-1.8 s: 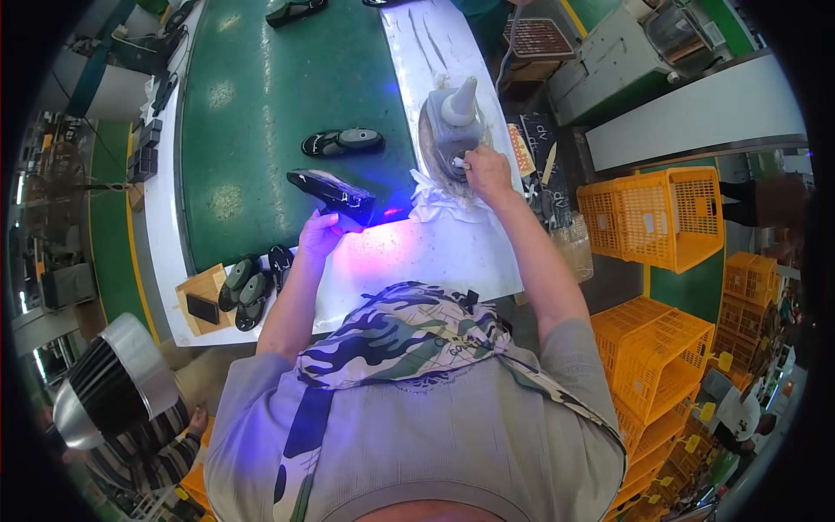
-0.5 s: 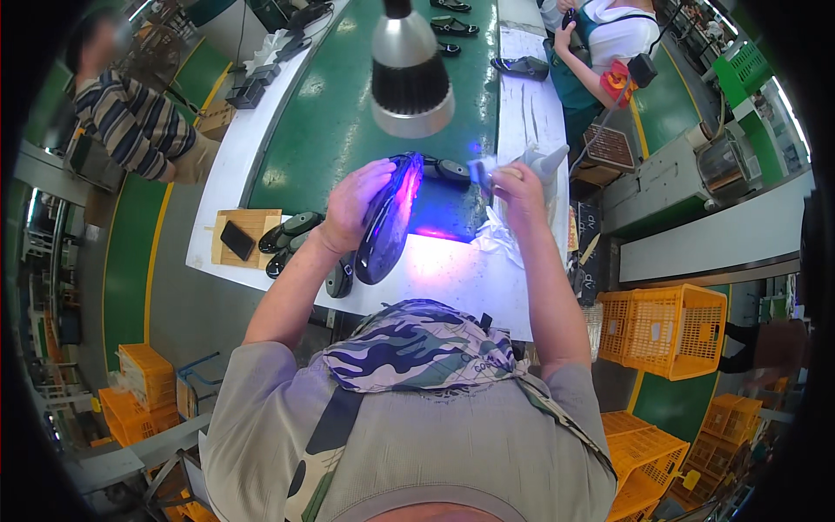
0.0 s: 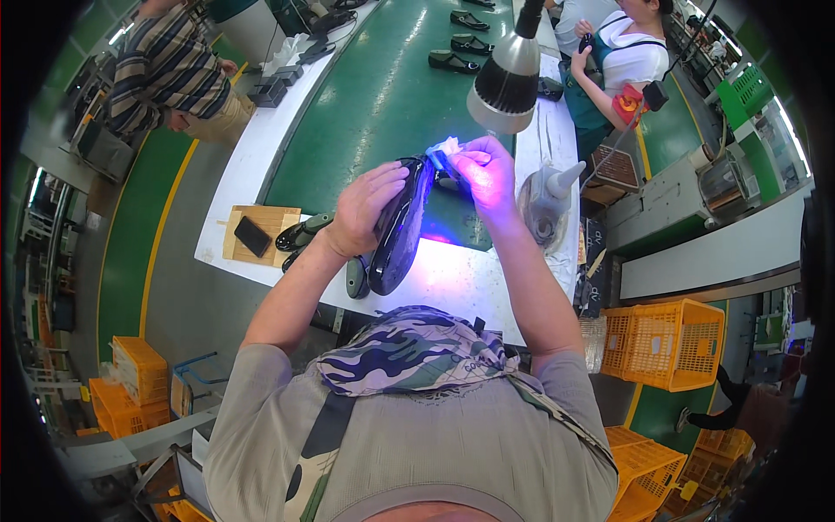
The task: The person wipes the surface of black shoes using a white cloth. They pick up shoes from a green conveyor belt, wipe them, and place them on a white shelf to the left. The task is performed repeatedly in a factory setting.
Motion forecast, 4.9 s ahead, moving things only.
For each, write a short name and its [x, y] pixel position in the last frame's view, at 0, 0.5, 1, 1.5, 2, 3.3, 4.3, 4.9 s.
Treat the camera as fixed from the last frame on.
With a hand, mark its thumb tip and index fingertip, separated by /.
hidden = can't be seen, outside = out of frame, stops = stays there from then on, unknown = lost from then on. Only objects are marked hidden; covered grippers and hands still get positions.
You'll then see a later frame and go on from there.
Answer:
small brush wrapped in white cloth: [445, 155] [473, 176] [512, 165] [491, 166] [475, 194] [468, 263] [389, 287] [379, 278]
glossy black shoe: [401, 224] [437, 215] [459, 208] [450, 243] [446, 241] [429, 284] [358, 331] outside
left hand: [403, 207]/[403, 182] [442, 206]/[442, 173] [449, 248]/[459, 209] [453, 270]/[461, 241] [455, 246]/[460, 228] [409, 263]/[434, 260] [324, 337]/[347, 313] outside
right hand: [453, 158]/[462, 153] [487, 181]/[494, 173] [523, 171]/[532, 163] [502, 170]/[510, 165] [485, 199]/[494, 191] [480, 257]/[490, 244] [397, 281]/[401, 266] [389, 275]/[390, 264]

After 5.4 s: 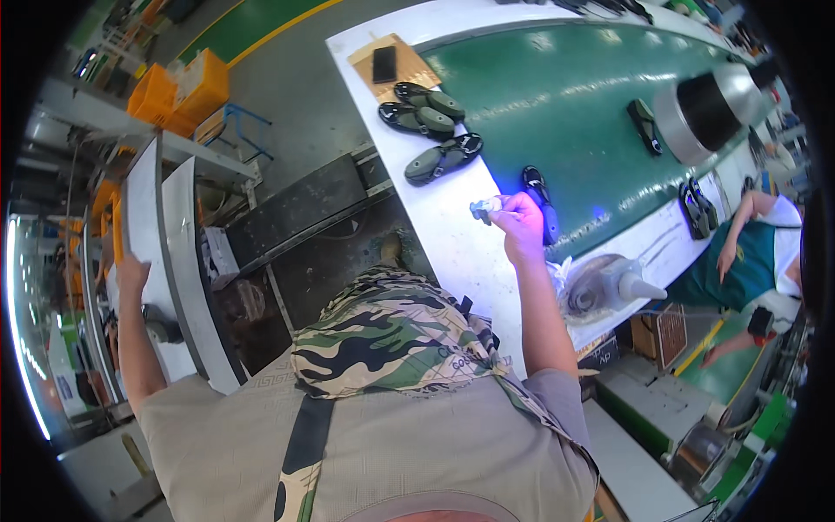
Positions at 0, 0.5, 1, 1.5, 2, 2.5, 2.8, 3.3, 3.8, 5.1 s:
small brush wrapped in white cloth: [487, 209] [526, 267] [533, 368] [591, 261] [540, 151] [543, 169] [579, 192] [629, 200] [607, 181] [532, 203]
glossy black shoe: [540, 204] [540, 204] [543, 201] [551, 175] [467, 179] [492, 186] [538, 189] [559, 207] [546, 194] [486, 182]
left hand: [148, 264]/[141, 266] [504, 211]/[497, 216] [549, 206]/[547, 209] [529, 199]/[548, 178] [469, 170]/[491, 150] [490, 169]/[517, 153] [527, 180]/[555, 164] [508, 214]/[549, 204] [527, 199]/[551, 195] [462, 146]/[486, 151]
right hand: [491, 216]/[503, 212] [531, 274]/[539, 279] [542, 371]/[545, 378] [597, 267]/[603, 272] [546, 159]/[559, 162] [551, 173]/[561, 172] [587, 201]/[597, 200] [634, 209]/[644, 213] [610, 194]/[622, 201] [541, 212]/[553, 216]

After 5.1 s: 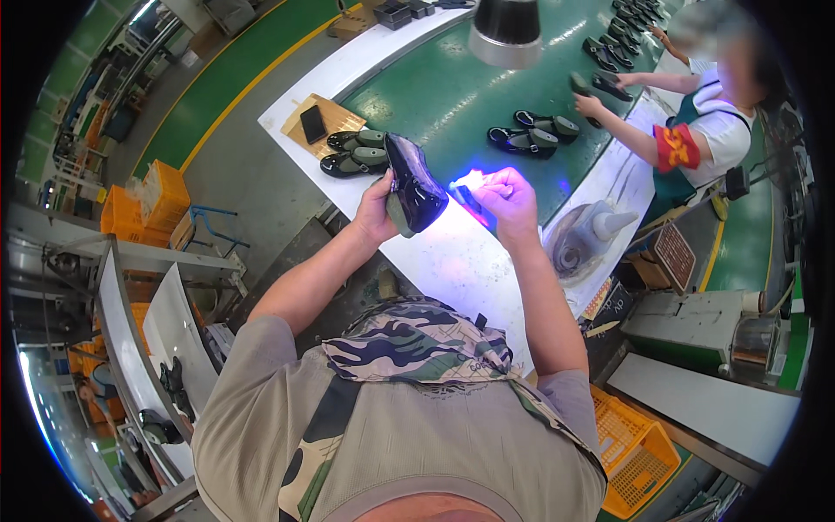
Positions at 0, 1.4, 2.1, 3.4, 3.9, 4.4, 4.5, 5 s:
small brush wrapped in white cloth: [467, 188] [410, 171] [467, 198] [508, 231] [509, 235] [523, 238] [515, 234] [434, 137]
glossy black shoe: [414, 185] [108, 359] [87, 331] stops
glossy black shoe: [384, 194] [384, 194] [384, 194] [384, 194] [390, 186] [409, 175] [413, 169] [360, 170]
left hand: [391, 167]/[414, 163] [106, 355]/[96, 362] [293, 392]/[302, 391] [292, 357]/[298, 357] [392, 204]/[375, 191] [404, 178]/[413, 176] [404, 166]/[422, 163] [375, 168]/[374, 143]
right hand: [478, 192]/[491, 191] [415, 165]/[419, 162] [477, 199]/[481, 197] [518, 232]/[522, 232] [519, 237]/[522, 240] [529, 244]/[534, 248] [529, 233]/[535, 237] [444, 142]/[457, 138]

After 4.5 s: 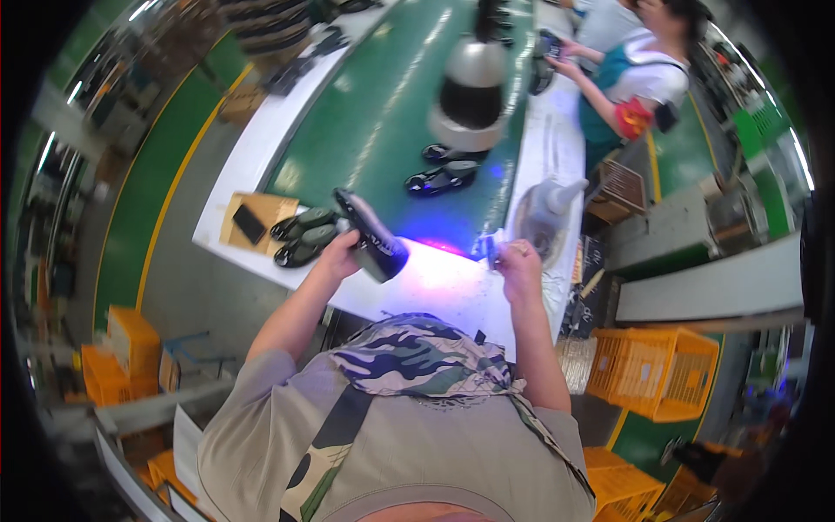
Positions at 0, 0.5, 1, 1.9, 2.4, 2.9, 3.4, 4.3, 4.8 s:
small brush wrapped in white cloth: [488, 251] [383, 202] [369, 222] [416, 184] [403, 241] [395, 246] [335, 262] [347, 245] [473, 227]
glossy black shoe: [372, 236] [339, 270] [352, 280] [393, 257] [377, 259] [335, 271] [252, 306] hidden hidden
left hand: [360, 235]/[373, 224] [343, 256]/[333, 234] [348, 263]/[340, 242] [392, 284]/[390, 252] [374, 257]/[380, 243] [318, 272]/[326, 248] [291, 310]/[252, 288] unknown
right hand: [500, 244]/[506, 245] [395, 203]/[406, 193] [379, 219]/[387, 207] [429, 183]/[439, 175] [413, 239]/[425, 228] [406, 247]/[413, 233] [342, 258]/[347, 251] [353, 240]/[355, 237] [480, 229]/[482, 225]

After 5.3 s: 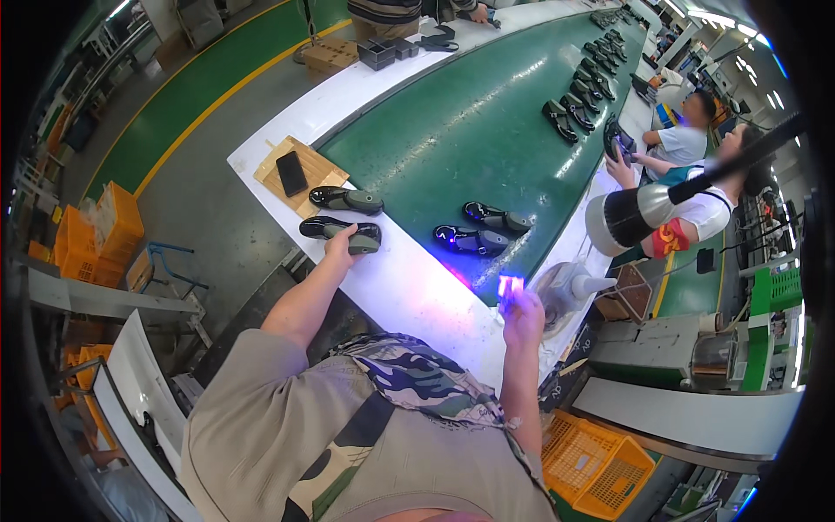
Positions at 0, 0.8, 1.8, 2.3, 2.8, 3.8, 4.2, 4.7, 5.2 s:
small brush wrapped in white cloth: [510, 288] [454, 215] [531, 237] [515, 223] [486, 234] [483, 276] [479, 267] [443, 249] [388, 237]
glossy black shoe: [341, 234] [401, 283] [486, 255] [463, 271] [454, 263] [448, 274] [431, 274] [368, 257] hidden
left hand: [356, 228]/[352, 230] [390, 255]/[398, 234] [459, 267]/[475, 233] [436, 293]/[452, 258] [441, 269]/[452, 247] [433, 236]/[448, 251] [407, 241]/[431, 251] [361, 249]/[374, 226] [53, 297]/[42, 288]
right hand: [518, 290]/[517, 292] [464, 220]/[476, 216] [540, 238]/[549, 235] [524, 227]/[536, 228] [494, 235]/[505, 237] [490, 277]/[507, 274] [487, 265]/[501, 268] [456, 251]/[472, 246] [395, 231]/[399, 227]

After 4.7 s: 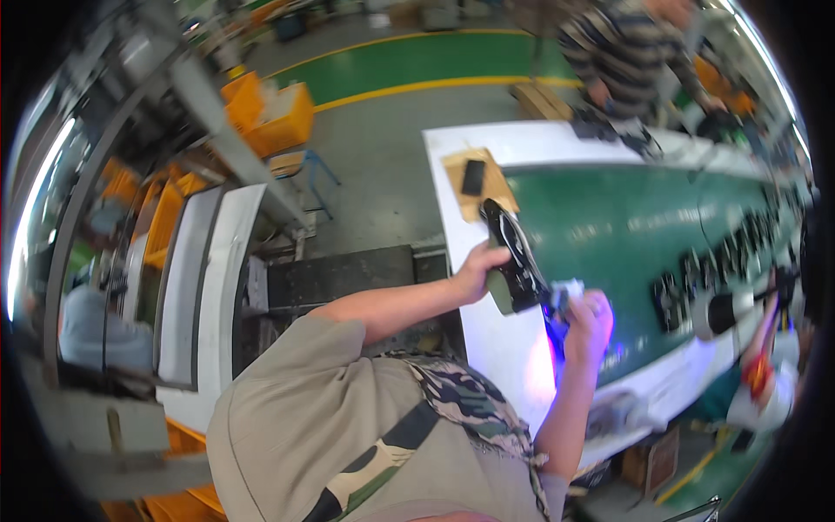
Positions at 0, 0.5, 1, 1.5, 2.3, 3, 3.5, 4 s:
small brush wrapped in white cloth: [564, 296] [524, 265] [499, 257] [509, 285] [562, 448] [607, 369] [628, 302] [618, 316]
glossy black shoe: [514, 257] [233, 89] [95, 86] hidden hidden hidden hidden hidden
glossy black shoe: [503, 222] [503, 222] [503, 222] [503, 222] [505, 225] [539, 234] [571, 312] [582, 328]
left hand: [508, 252]/[524, 244] [240, 94]/[231, 84] [105, 59]/[84, 57] [273, 56]/[272, 50] [524, 221]/[515, 230] [532, 245]/[547, 229] [566, 296]/[593, 289] [581, 309]/[607, 303]
right hand: [572, 304]/[586, 308] [532, 263]/[537, 263] [507, 255]/[514, 254] [521, 281]/[526, 286] [570, 455]/[566, 460] [617, 373]/[611, 382] [630, 310]/[637, 314] [622, 326]/[629, 324]

